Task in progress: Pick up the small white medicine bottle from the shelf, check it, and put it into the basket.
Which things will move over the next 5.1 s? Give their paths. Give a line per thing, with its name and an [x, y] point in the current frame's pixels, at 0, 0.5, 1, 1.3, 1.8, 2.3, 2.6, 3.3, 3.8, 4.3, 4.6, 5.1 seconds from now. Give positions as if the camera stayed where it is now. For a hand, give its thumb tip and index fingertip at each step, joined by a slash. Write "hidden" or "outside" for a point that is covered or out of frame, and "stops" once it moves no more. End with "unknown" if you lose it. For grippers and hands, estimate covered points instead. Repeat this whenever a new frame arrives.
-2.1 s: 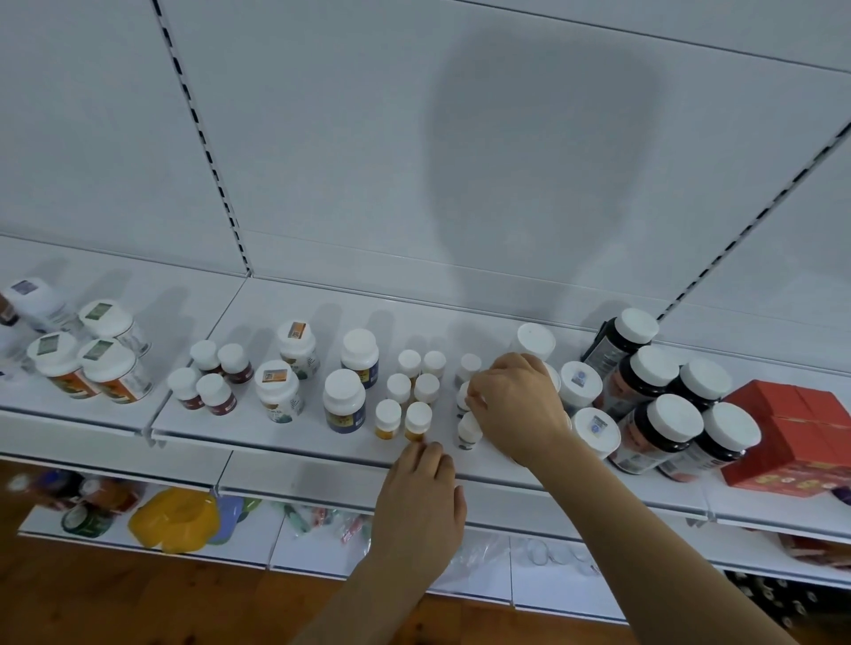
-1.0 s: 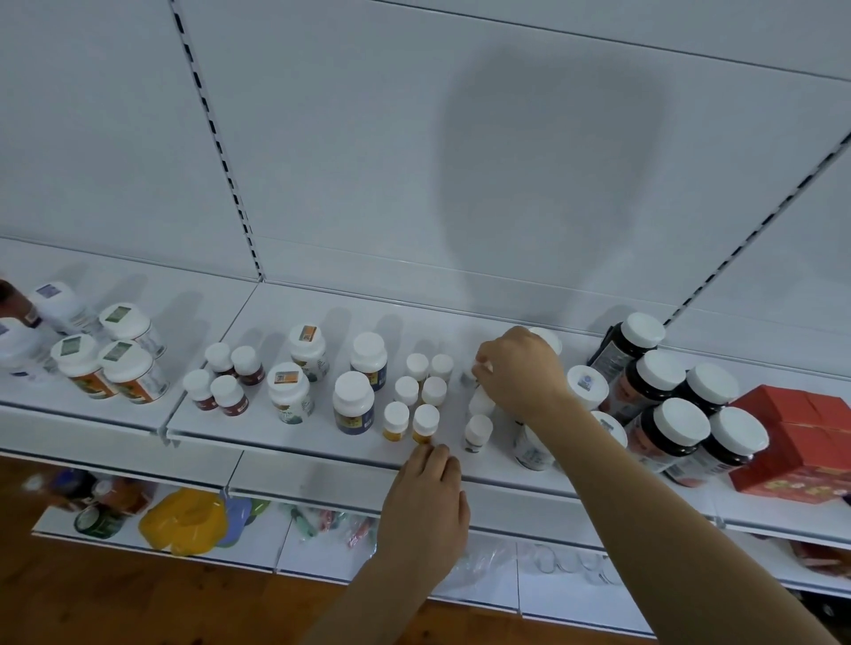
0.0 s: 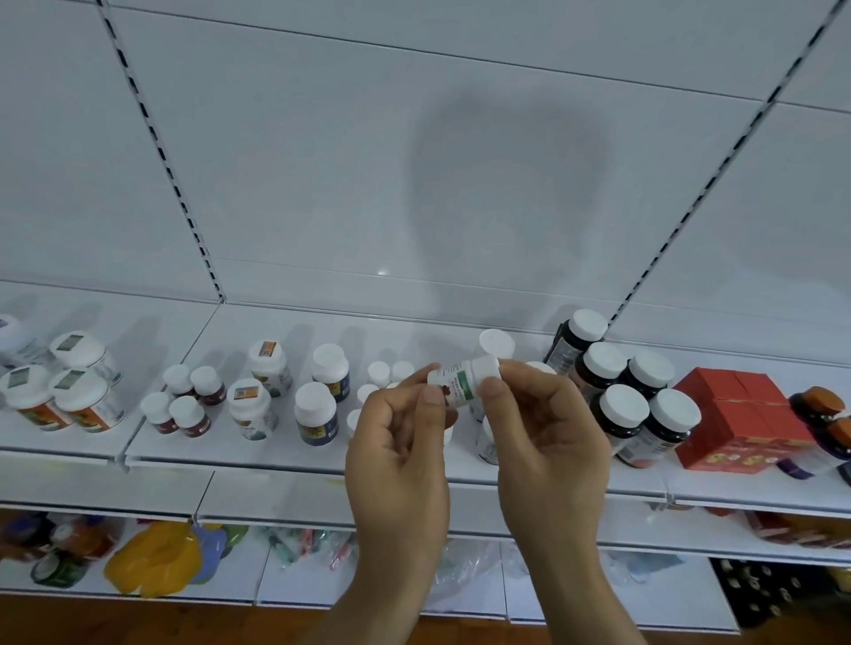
small white medicine bottle with green label: [463, 380] [462, 384] [459, 379] [454, 381] [443, 379] [471, 382] [476, 377] [463, 388] [460, 356] [439, 379] [435, 385] [439, 376]
left hand: [431, 390]/[438, 382] [433, 395]/[439, 384] [422, 389]/[426, 372] [418, 385]/[425, 371] [416, 379]/[419, 372] [437, 383]/[470, 376] [445, 383]/[462, 383] [467, 405]/[440, 370] [452, 441]/[437, 421] [444, 490]/[435, 485] [439, 466]/[433, 442] [439, 477]/[433, 455]
right hand: [494, 381]/[499, 376] [496, 380]/[494, 382] [488, 390]/[488, 370] [484, 381]/[481, 377] [469, 389]/[470, 374] [466, 390]/[503, 357] [499, 382]/[502, 357] [495, 388]/[474, 374] [471, 357]/[476, 359] [437, 367]/[445, 372] [440, 366]/[446, 369] [471, 363]/[476, 379]

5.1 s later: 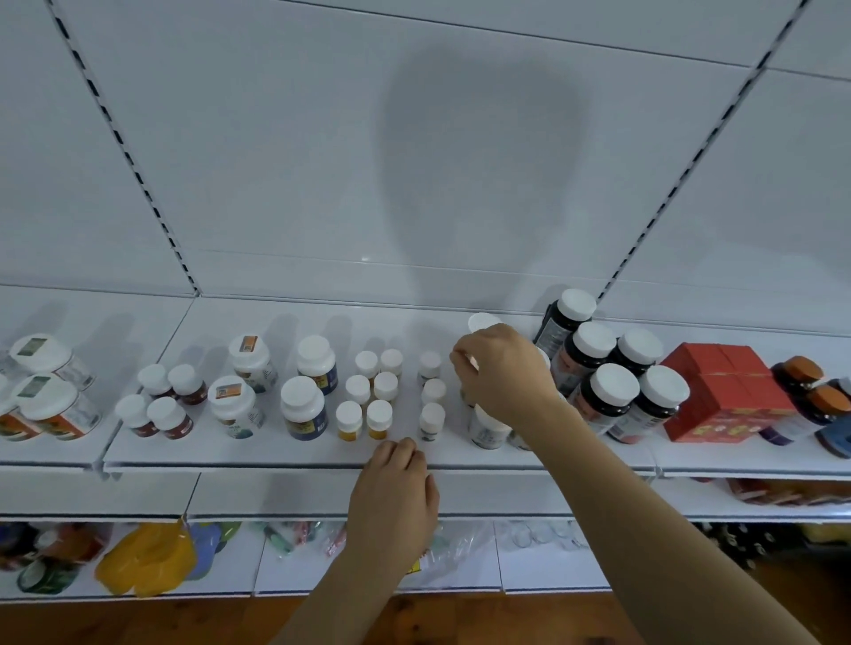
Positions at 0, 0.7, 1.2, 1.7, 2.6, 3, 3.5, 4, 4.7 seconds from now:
white supplement jar with blue logo: [488, 427] [524, 440] [668, 453] [734, 480] [657, 428] [618, 414] [603, 401] [594, 389] [593, 380]
left hand: [436, 466]/[429, 444] [466, 485]/[430, 443] [513, 442]/[517, 434] [543, 453]/[523, 423] [523, 427]/[511, 398] [518, 420]/[495, 387] [520, 412]/[504, 387] [519, 404]/[511, 396] [527, 396]/[517, 403]
right hand: [464, 350]/[470, 366] [501, 425]/[516, 422] [590, 392]/[592, 396] [616, 418]/[611, 397] [607, 404]/[596, 375] [598, 400]/[581, 373] [593, 389]/[580, 366] [590, 383]/[580, 357] [592, 382]/[593, 357]

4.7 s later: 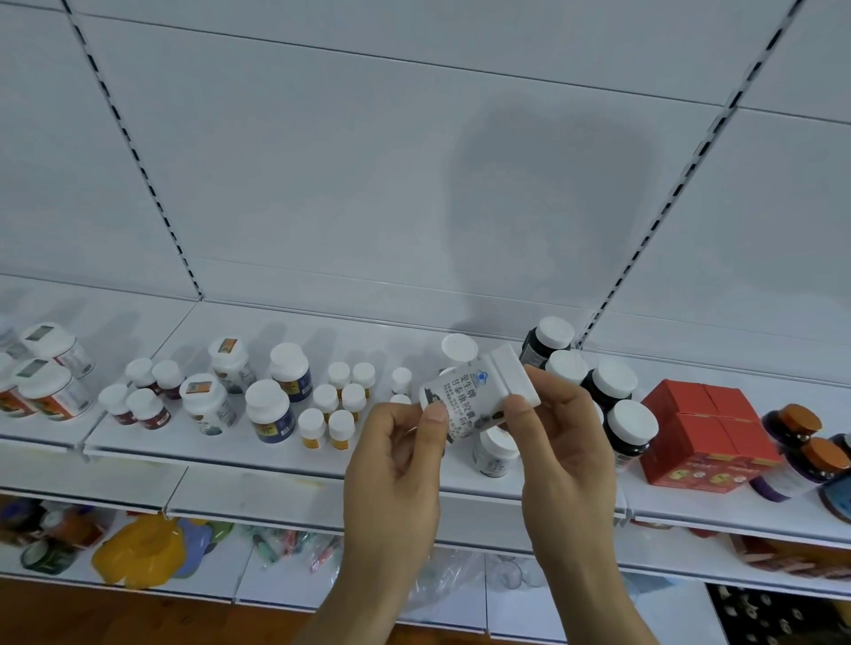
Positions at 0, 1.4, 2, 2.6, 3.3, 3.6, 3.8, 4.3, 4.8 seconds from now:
white supplement jar with blue logo: hidden hidden [464, 438] [443, 434] [459, 460] stops
white supplement jar with blue logo: [495, 451] [495, 451] [495, 451] [495, 446] [496, 441] [499, 446] [512, 424] [516, 419] [493, 414]
left hand: [438, 408]/[439, 416] [491, 439]/[436, 366] [476, 473]/[445, 417] [439, 513]/[426, 480] [436, 494]/[429, 462] [440, 491]/[431, 455] [461, 472]/[462, 457] [466, 441]/[466, 413] [444, 430]/[445, 407]
right hand: [514, 401]/[518, 376] [499, 437]/[480, 392] [482, 442]/[486, 410] [458, 439]/[466, 422] [512, 452]/[516, 430] [509, 446]/[518, 431] [539, 416]/[543, 404] [563, 420]/[557, 409] [546, 421]/[542, 401]

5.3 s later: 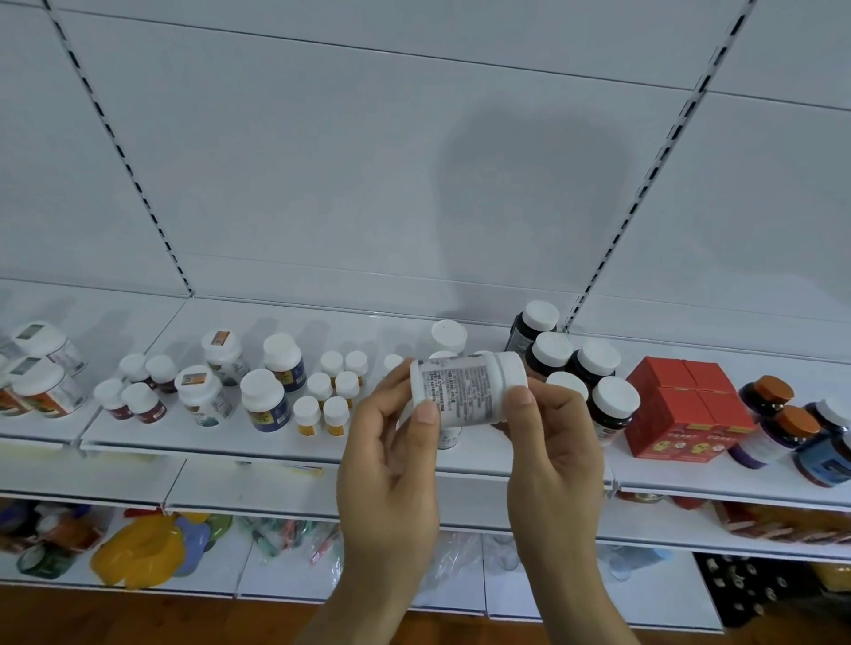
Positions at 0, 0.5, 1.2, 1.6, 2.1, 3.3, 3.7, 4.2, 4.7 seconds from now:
white supplement jar with blue logo: [468, 388] [458, 388] [453, 381] [462, 381] [484, 385] [498, 391] [501, 403] [492, 412] [483, 421]
left hand: [423, 398]/[417, 371] [409, 398]/[421, 389] [419, 391]/[424, 390] [423, 395]/[426, 385] [436, 410]/[460, 398] [494, 442]/[457, 381] [483, 464]/[453, 413] [445, 475]/[429, 442] [441, 469]/[431, 444]
right hand: [524, 393]/[512, 383] [512, 387]/[507, 369] [507, 389]/[501, 370] [501, 385]/[516, 370] [460, 416]/[515, 367] [535, 384]/[517, 374] [489, 423]/[507, 374] [497, 423]/[506, 405] [493, 400]/[500, 390]

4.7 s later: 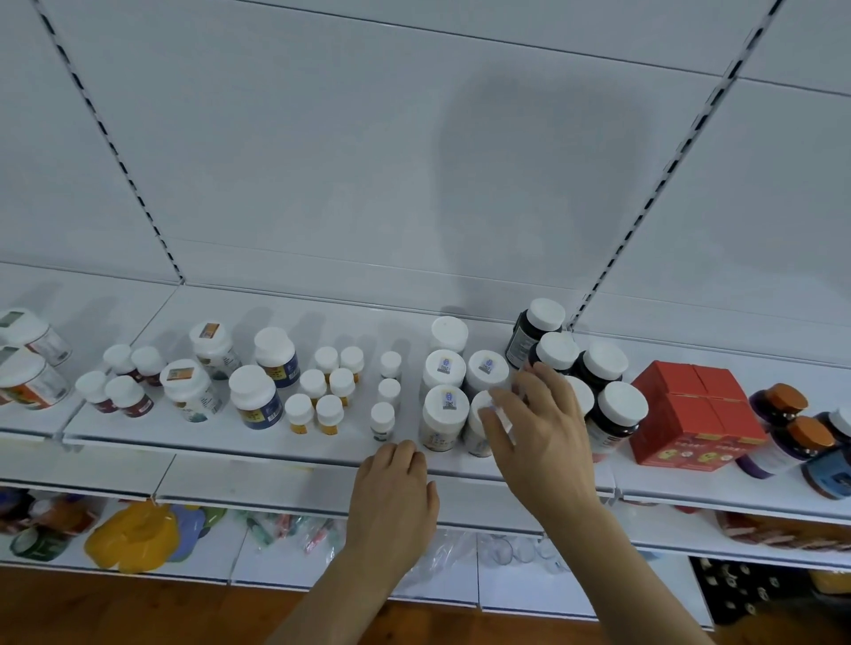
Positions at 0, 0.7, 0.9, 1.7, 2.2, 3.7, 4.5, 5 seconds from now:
white supplement jar with blue logo: [444, 371] [429, 367] [444, 340] [489, 387] [478, 384] [471, 369] [475, 375] [469, 368]
left hand: [436, 473]/[426, 445] [422, 500]/[416, 469] [431, 483]/[425, 459] [433, 396]/[436, 383] [427, 391]/[426, 375] [423, 383]/[423, 364] [412, 382]/[436, 372] [433, 382]/[411, 369]
right hand: [493, 404]/[500, 393] [432, 359]/[449, 361] [463, 325]/[472, 328] [539, 383]/[535, 374] [524, 382]/[521, 371] [522, 373]/[511, 361] [455, 398]/[527, 346] [520, 375]/[502, 354]

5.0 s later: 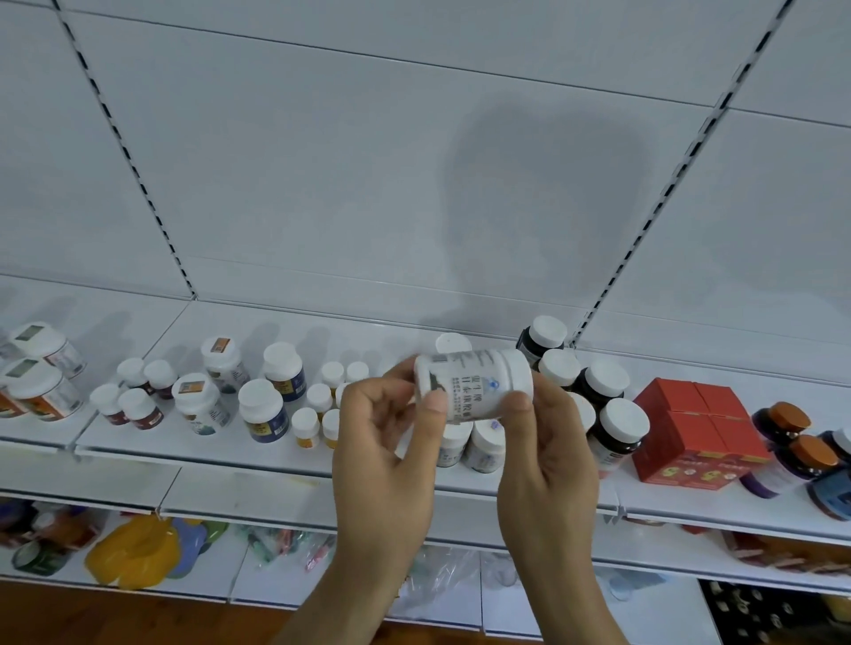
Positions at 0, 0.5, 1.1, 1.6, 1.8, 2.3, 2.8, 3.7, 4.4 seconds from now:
white supplement jar with blue logo: [473, 384] [458, 393] [469, 404] [455, 372] [449, 384] [446, 384] [449, 388] hidden hidden
left hand: [438, 397]/[418, 384] [483, 406]/[425, 345] [472, 443]/[447, 385] [438, 477]/[431, 449] [439, 487]/[430, 462] [439, 479]/[433, 456] [439, 486]/[434, 472] [467, 405]/[462, 383] [457, 390]/[455, 381]
right hand: [522, 392]/[505, 371] [511, 405]/[483, 413] [486, 402]/[499, 384] [456, 376]/[465, 359] [447, 394]/[462, 380] [443, 383]/[453, 378] [485, 382]/[495, 377] [559, 360]/[544, 367] [543, 398]/[548, 366]

